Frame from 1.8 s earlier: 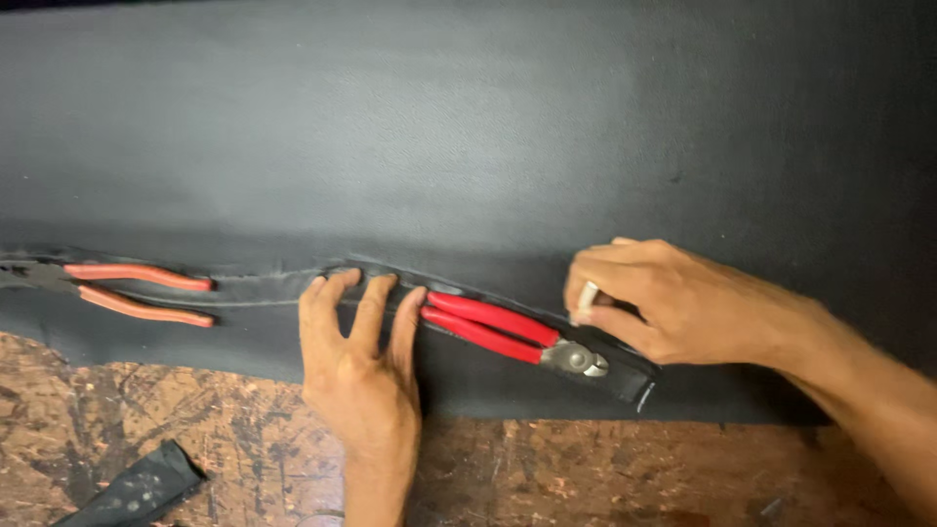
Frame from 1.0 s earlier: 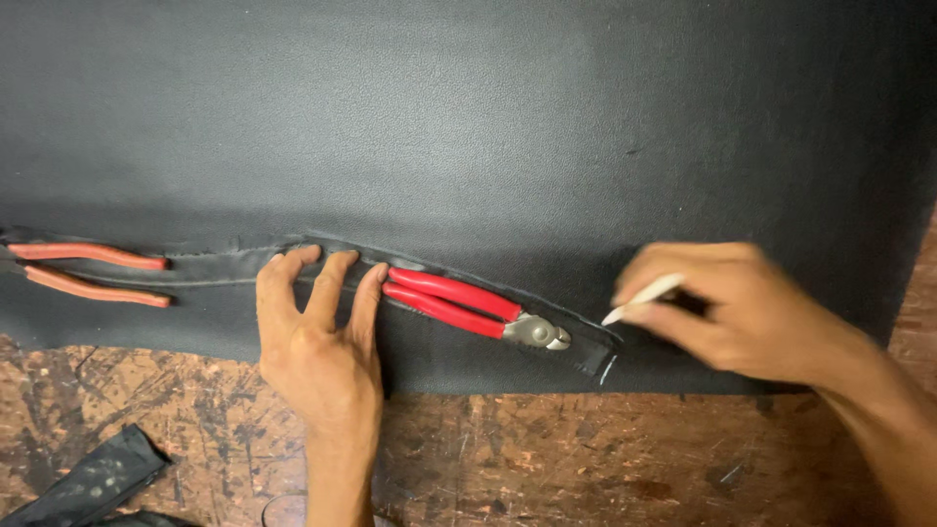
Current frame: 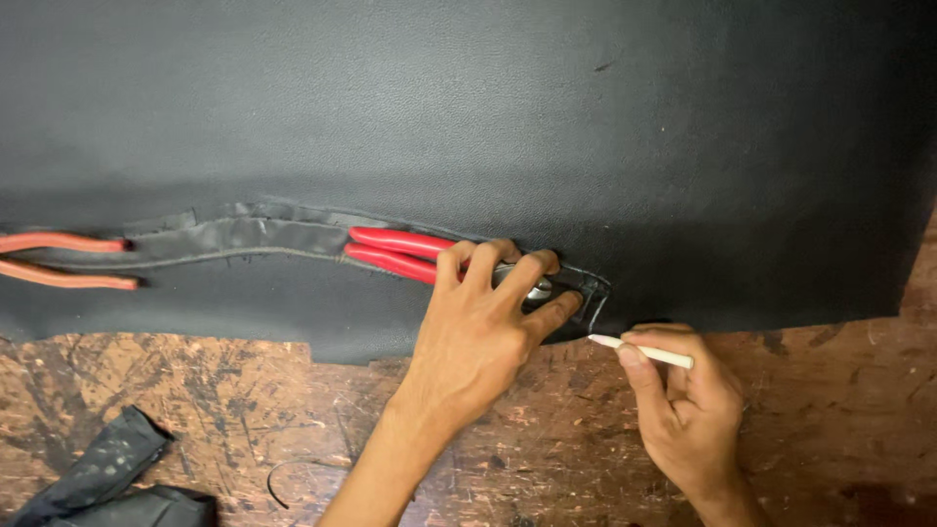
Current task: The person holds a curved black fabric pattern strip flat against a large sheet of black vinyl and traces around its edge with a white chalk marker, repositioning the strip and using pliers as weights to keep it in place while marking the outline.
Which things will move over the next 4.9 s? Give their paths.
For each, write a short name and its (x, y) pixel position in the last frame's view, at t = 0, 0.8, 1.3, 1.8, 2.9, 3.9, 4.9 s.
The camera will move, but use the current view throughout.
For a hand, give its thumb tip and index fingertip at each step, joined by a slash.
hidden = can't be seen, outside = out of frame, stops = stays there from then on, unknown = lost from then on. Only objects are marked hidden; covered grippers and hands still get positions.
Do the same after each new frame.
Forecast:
white chalk marker: (641, 351) (575, 288) (554, 290) (534, 296) (566, 295) (486, 278) (449, 267)
left hand: (541, 327)/(573, 294) (474, 314)/(484, 280) (507, 332)/(483, 306) (506, 328)/(479, 299) (505, 325)/(481, 297) (507, 316)/(453, 267) (491, 309)/(421, 266)
right hand: (629, 352)/(632, 338) (568, 304)/(559, 282) (556, 303)/(544, 284) (558, 305)/(542, 289) (600, 302)/(581, 286) (505, 281)/(483, 267) (468, 263)/(447, 255)

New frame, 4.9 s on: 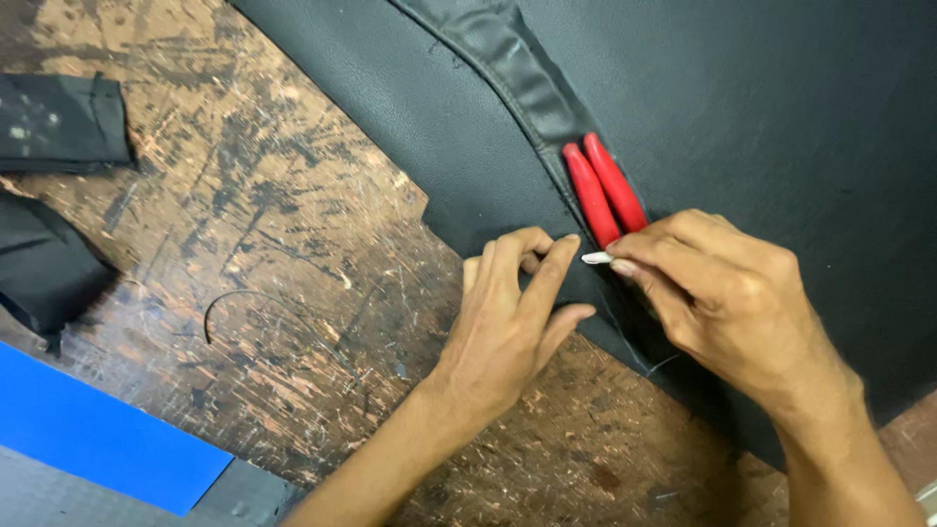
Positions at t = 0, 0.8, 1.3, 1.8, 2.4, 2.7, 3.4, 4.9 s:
white chalk marker: (600, 259) (593, 239) (611, 278) (574, 202) (602, 234) (555, 166) (561, 167) (548, 160)
left hand: (588, 319)/(575, 237) (577, 292)/(558, 215) (577, 292)/(557, 214) (573, 289)/(534, 190) (575, 292)/(531, 187) (558, 254)/(516, 169) (554, 259)/(504, 156) (555, 258)/(486, 138)
right hand: (622, 270)/(616, 249) (614, 249)/(609, 228) (635, 291)/(627, 266) (594, 205)/(587, 188) (631, 238)/(613, 223) (580, 168)/(567, 151) (592, 170)/(578, 157) (572, 154)/(560, 140)

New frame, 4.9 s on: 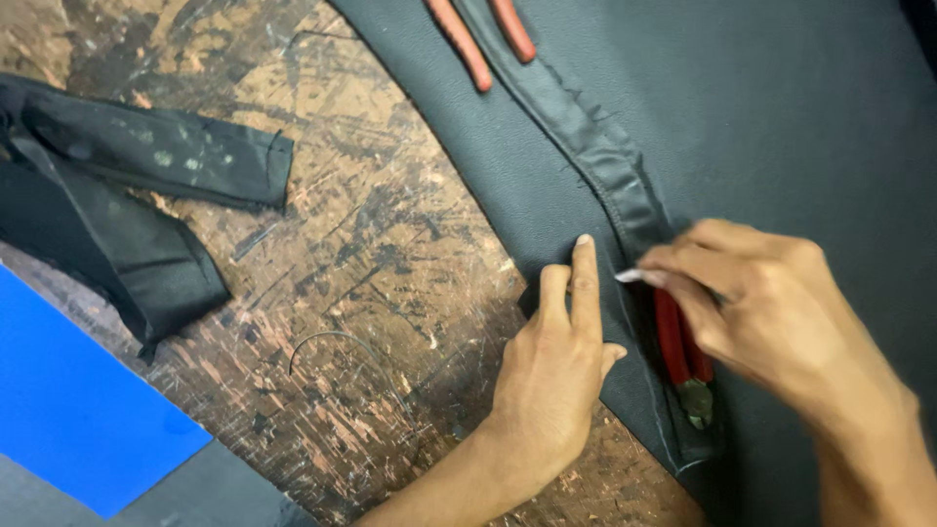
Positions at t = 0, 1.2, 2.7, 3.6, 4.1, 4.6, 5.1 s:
white chalk marker: (632, 275) (713, 301) (484, 161) (514, 265) (538, 287) (527, 278) (521, 255)
left hand: (620, 356)/(579, 243) (617, 352)/(589, 249) (419, 7)/outside (552, 154)/(606, 202) (538, 153)/(604, 207) (542, 150)/(603, 206) (546, 151)/(606, 209)
right hand: (655, 276)/(647, 261) (726, 318)/(740, 294) (481, 172)/(503, 169) (503, 261)/(530, 273) (534, 283)/(556, 293) (523, 274)/(540, 280) (513, 252)/(538, 257)

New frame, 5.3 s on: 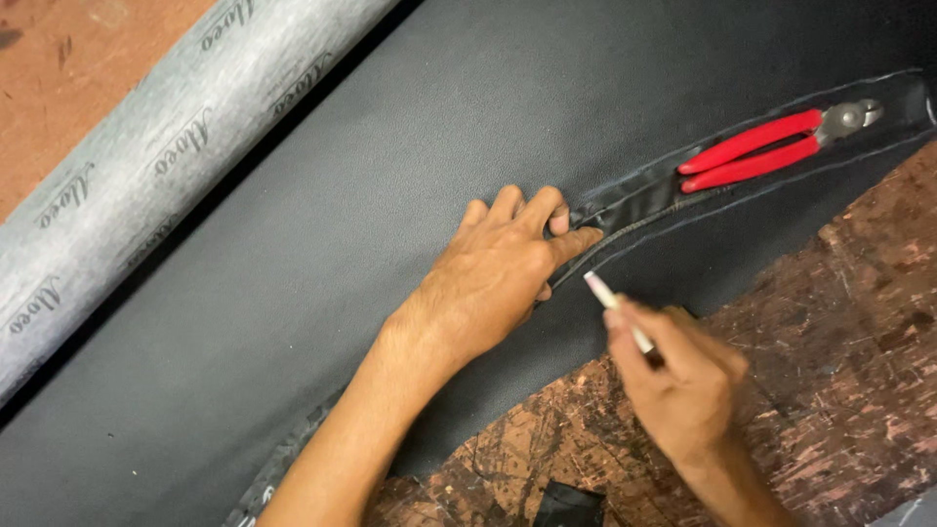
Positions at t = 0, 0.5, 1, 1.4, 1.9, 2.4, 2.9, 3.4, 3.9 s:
white chalk marker: (619, 312) (619, 316) (573, 355) (578, 355) (579, 354) (569, 363) (546, 378) (544, 383) (531, 394)
left hand: (538, 285)/(596, 233) (544, 274)/(597, 230) (552, 251)/(600, 228) (561, 257)/(601, 229) (509, 301)/(547, 280) (509, 300)/(548, 280) (520, 295)/(552, 277) (520, 292)/(555, 276) (474, 345)/(472, 344)
right hand: (619, 320)/(624, 298) (615, 324)/(624, 303) (573, 360)/(575, 343) (572, 359)/(575, 344) (573, 357)/(578, 337) (568, 370)/(571, 354) (540, 381)/(546, 363) (540, 387)/(542, 374) (531, 391)/(537, 371)

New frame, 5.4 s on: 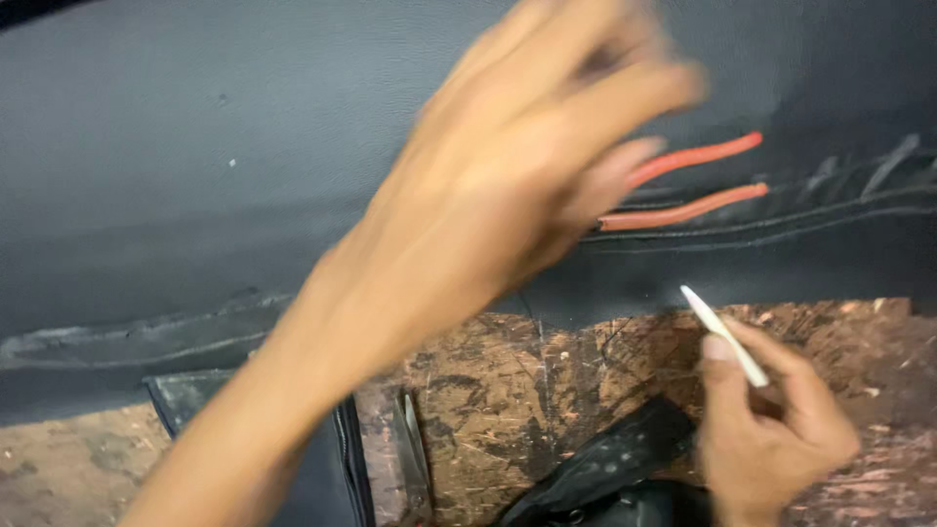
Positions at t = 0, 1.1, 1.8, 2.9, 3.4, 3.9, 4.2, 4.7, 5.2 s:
white chalk marker: (723, 335) (541, 234) (598, 222) (559, 226) (436, 263) (521, 234) (407, 270) (490, 231) (375, 277)
left hand: (652, 162)/(682, 94) (521, 278)/(456, 239) (522, 281)/(454, 240) (518, 281)/(447, 239) (488, 328)/(460, 287) (494, 323)/(461, 285) (487, 326)/(454, 286) (490, 326)/(452, 288) (483, 322)/(450, 290)
right hand: (720, 339)/(741, 322) (569, 224)/(543, 211) (645, 198)/(598, 202) (603, 220)/(557, 208) (483, 233)/(433, 249) (563, 220)/(514, 217) (444, 240)/(405, 257) (511, 214)/(490, 217) (403, 249)/(369, 263)

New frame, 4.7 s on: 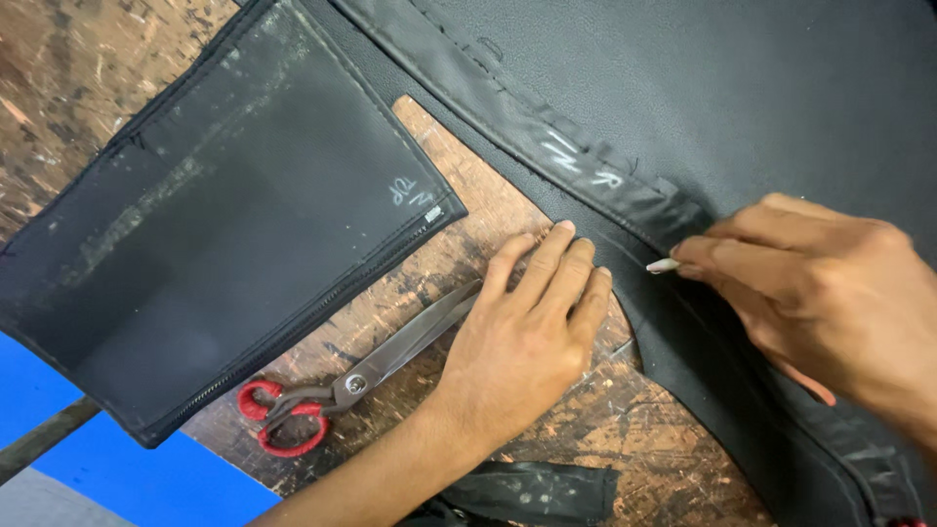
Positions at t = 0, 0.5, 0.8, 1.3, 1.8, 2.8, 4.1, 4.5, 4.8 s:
white chalk marker: (665, 265) (571, 198) (611, 233) (548, 185) (604, 226) (557, 157) (533, 344) (544, 333) (574, 341)
left hand: (581, 325)/(592, 270) (581, 317)/(589, 269) (584, 319)/(590, 270) (580, 308)/(586, 265) (578, 310)/(582, 257) (450, 176)/(433, 119) (490, 170)/(542, 199) (537, 228)/(599, 247) (518, 241)/(619, 263)
right hand: (697, 272)/(686, 258) (626, 207)/(593, 185) (683, 244)/(632, 215) (606, 206)/(568, 170) (659, 240)/(620, 210) (571, 171)/(558, 147) (519, 331)/(538, 324) (543, 315)/(565, 325) (578, 325)/(588, 340)

